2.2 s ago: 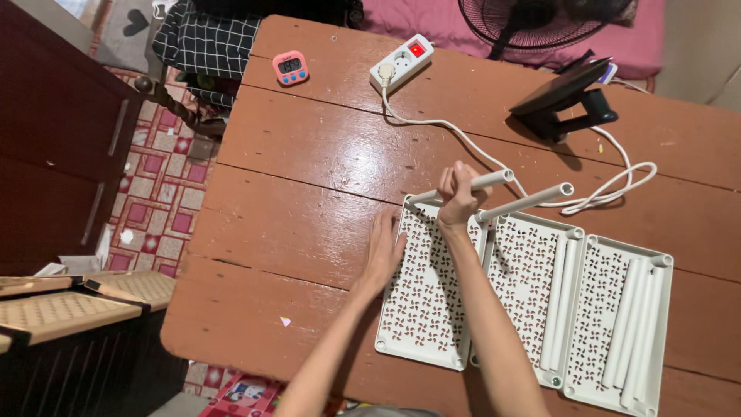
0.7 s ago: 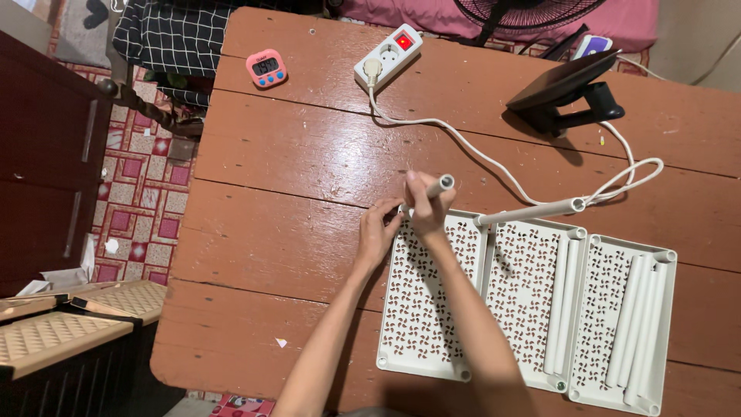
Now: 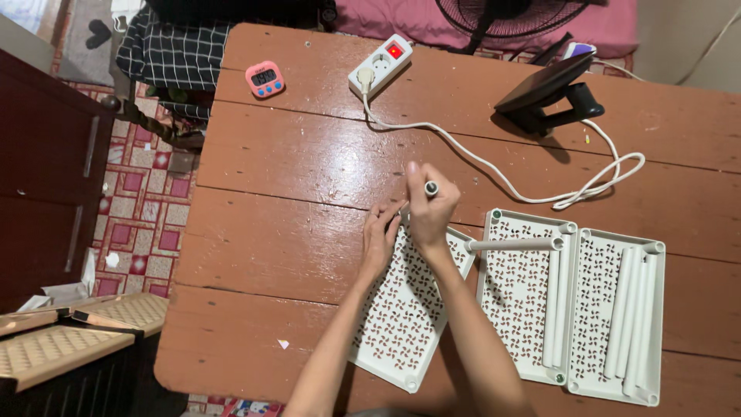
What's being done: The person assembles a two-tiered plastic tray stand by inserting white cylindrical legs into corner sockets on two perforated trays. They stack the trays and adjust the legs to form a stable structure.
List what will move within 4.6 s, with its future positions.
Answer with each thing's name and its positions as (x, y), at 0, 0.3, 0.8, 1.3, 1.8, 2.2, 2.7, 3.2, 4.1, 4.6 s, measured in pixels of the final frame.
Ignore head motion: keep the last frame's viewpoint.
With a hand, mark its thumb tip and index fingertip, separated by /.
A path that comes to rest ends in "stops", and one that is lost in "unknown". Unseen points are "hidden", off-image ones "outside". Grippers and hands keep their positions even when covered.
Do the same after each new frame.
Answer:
white perforated tray: (411, 303) (415, 300) (410, 292) (395, 275) (409, 276) (409, 262) stops
white cylindrical leg: (420, 199) (422, 204) (408, 212) stops
white cylindrical leg: (551, 307) (551, 307) (551, 307) (551, 307) (558, 290) (570, 324) (538, 359) (523, 362) (498, 413) (489, 395)
left hand: (398, 218)/(402, 202) (395, 218)/(397, 200) (379, 220)/(389, 195) (365, 210)/(371, 192) (423, 306)/(416, 263) (426, 302)/(417, 257) stops
right hand: (416, 169)/(414, 197) (405, 171)/(410, 201) (425, 229)/(434, 214) (538, 295)/(560, 282) (532, 289)/(547, 282) (546, 295)/(548, 291) (525, 313)/(521, 345) (507, 322)/(505, 352) (486, 394)/(490, 415) (481, 366)/(478, 390)

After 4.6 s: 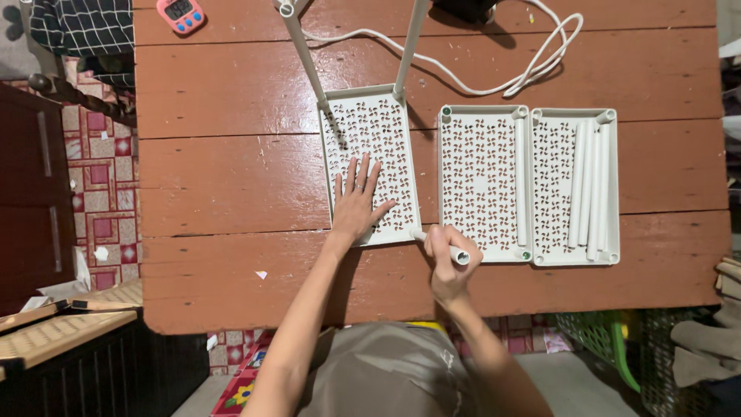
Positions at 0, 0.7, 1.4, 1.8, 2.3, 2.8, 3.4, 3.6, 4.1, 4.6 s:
white cylindrical leg: (521, 182) (521, 182) (521, 182) (521, 182) (537, 178) (523, 171) (573, 166) (624, 199) (358, 223) (369, 227)
left hand: (394, 203)/(377, 162) (396, 201)/(378, 159) (393, 201)/(376, 160) (401, 247)/(379, 207) (389, 256)/(377, 222) (387, 249)/(376, 215) (371, 235)/(367, 214) (355, 236)/(353, 214) (338, 250)/(335, 230) (335, 249)/(328, 222)
right hand: (437, 229)/(438, 253) (433, 224)/(438, 245) (430, 230)/(436, 240) (497, 201)/(524, 176) (508, 214)/(526, 185) (499, 202)/(517, 180) (547, 179)/(538, 176) (574, 218)/(563, 227) (351, 216)/(349, 221) (368, 201)/(380, 229)

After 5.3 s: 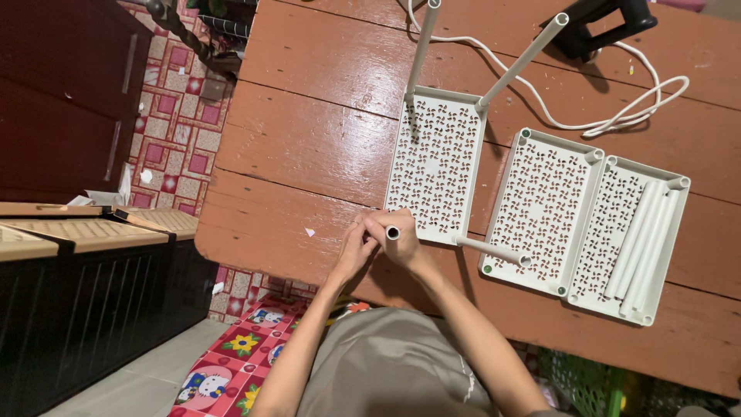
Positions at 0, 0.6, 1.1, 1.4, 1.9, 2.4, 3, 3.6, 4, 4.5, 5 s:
white perforated tray: (433, 166) (434, 168) (426, 160) (423, 159) (419, 154) stops
white perforated tray: (540, 212) (540, 212) (540, 212) (540, 212) (540, 212) (540, 212) (540, 212) (540, 212) (540, 212) (536, 199) (556, 194)
white cylindrical leg: (421, 50) (421, 50) (421, 50) (421, 50) (421, 50) (421, 50) (421, 50) (396, 44) (399, 50) (397, 21) (397, 21)
white cylindrical leg: (521, 63) (521, 63) (521, 63) (521, 63) (521, 63) (521, 63) (521, 63) (495, 48) (499, 41) stops
white cylindrical leg: (390, 232) (385, 242) (395, 240) (386, 233) (368, 219) stops
left hand: (378, 235)/(383, 212) (385, 228)/(379, 222) (384, 225)/(380, 223) (382, 224)/(380, 217) (369, 222)/(373, 202) (434, 200)/(402, 160) (436, 172)/(416, 135) outside/(419, 3) outside (492, 270)/(543, 219) (498, 259)/(508, 248)
right hand: (368, 220)/(373, 236) (353, 237)/(376, 256) (366, 230)/(374, 246) (372, 236)/(377, 254) (500, 249)/(501, 234) (439, 181)/(468, 149) (454, 153)/(471, 131) outside outside/(527, 1) (478, 212)/(496, 210) (509, 203)/(513, 205)

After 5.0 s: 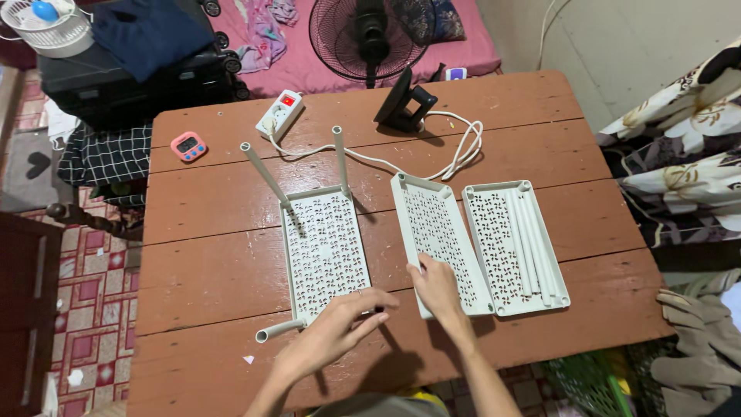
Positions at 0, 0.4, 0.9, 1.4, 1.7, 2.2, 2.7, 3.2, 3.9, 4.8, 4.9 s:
white perforated tray: (440, 243) (433, 230) (446, 252) (483, 243) stops
white perforated tray: (515, 248) (515, 248) (515, 248) (515, 248) (515, 248) (515, 248) (515, 248) (515, 248) (521, 242) (406, 252) (383, 270)
bunch of white cylindrical legs: (531, 246) (531, 246) (531, 246) (531, 246) (532, 238) (526, 240) (445, 238) (426, 253) (418, 264) stops
left hand: (386, 319)/(394, 306) (395, 314)/(398, 295) (440, 341)/(452, 325) (430, 319)/(434, 308) (420, 317)/(423, 309) (414, 308)/(416, 300) (421, 302)/(423, 294) (428, 305)/(426, 293) (432, 305)/(434, 295) (366, 290)/(367, 261) (325, 292)/(340, 267)
right hand: (409, 265)/(416, 265) (398, 252)/(406, 255) (397, 290)/(402, 274) (505, 262)/(529, 247) (513, 257)/(542, 244) (514, 259)/(536, 253) (445, 265)/(456, 250) (442, 264)/(451, 250) (488, 259)/(490, 265) (480, 321)/(491, 298) (476, 301)/(486, 265)

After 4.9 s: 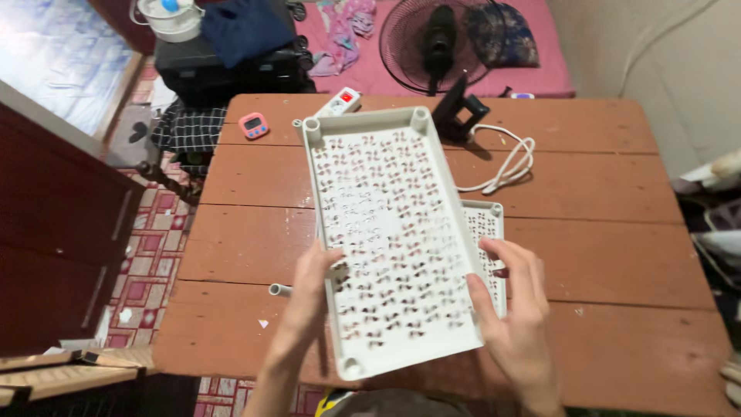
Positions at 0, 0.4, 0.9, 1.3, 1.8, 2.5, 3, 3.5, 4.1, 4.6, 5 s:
white perforated tray: (391, 237) (335, 227) (324, 208) (324, 208) (326, 209) (335, 213) (337, 213) (345, 210) (366, 219) (373, 216) (366, 215)
white cylindrical leg: (298, 124) (298, 124) (298, 124) (298, 124) (298, 124) (298, 124) (298, 124) (298, 124) (298, 124) (299, 143) (299, 146)
left hand: (336, 250)/(356, 236) (278, 231)/(299, 217) (278, 201)/(290, 189) (281, 197)/(293, 190) (284, 200)/(295, 192) (290, 201)/(299, 198) (291, 202)/(301, 196) (293, 197)/(304, 197) (277, 176)/(281, 172) (297, 146)/(298, 137) (297, 143)/(299, 138)
right hand: (474, 283)/(489, 249) (395, 219)/(391, 200) (393, 158)/(387, 154) (392, 117)/(376, 120) (386, 127)/(373, 125) (383, 116)/(383, 139) (355, 68)/(368, 94) (342, 82)/(357, 104) (308, 111)/(322, 126) (309, 104)/(330, 123) (302, 107)/(323, 124)

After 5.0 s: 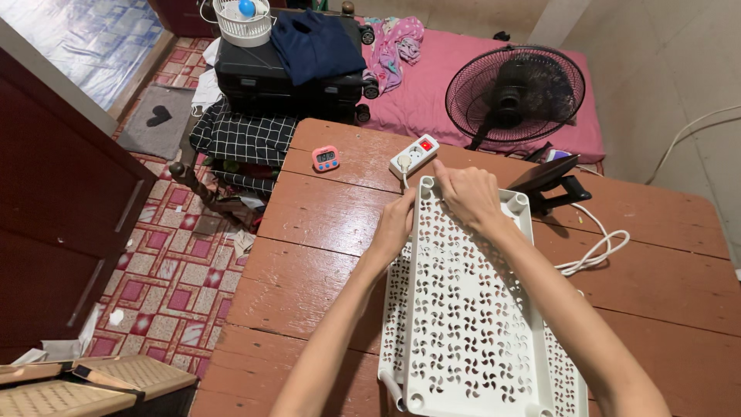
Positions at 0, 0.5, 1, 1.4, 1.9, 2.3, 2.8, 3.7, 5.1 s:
left hand: (419, 203)/(421, 197) (418, 203)/(423, 191) (415, 203)/(420, 190) (415, 201)/(419, 190) (412, 202)/(416, 189) (413, 202)/(418, 192) (411, 201)/(416, 188) (411, 202)/(415, 189) outside/(556, 402)
right hand: (437, 167)/(447, 186) (435, 169)/(447, 190) (424, 180)/(424, 182) (422, 174)/(428, 184) (417, 184)/(421, 181) (433, 186)/(419, 164) (421, 178)/(417, 165) (454, 128)/(452, 131) outside/(526, 383)

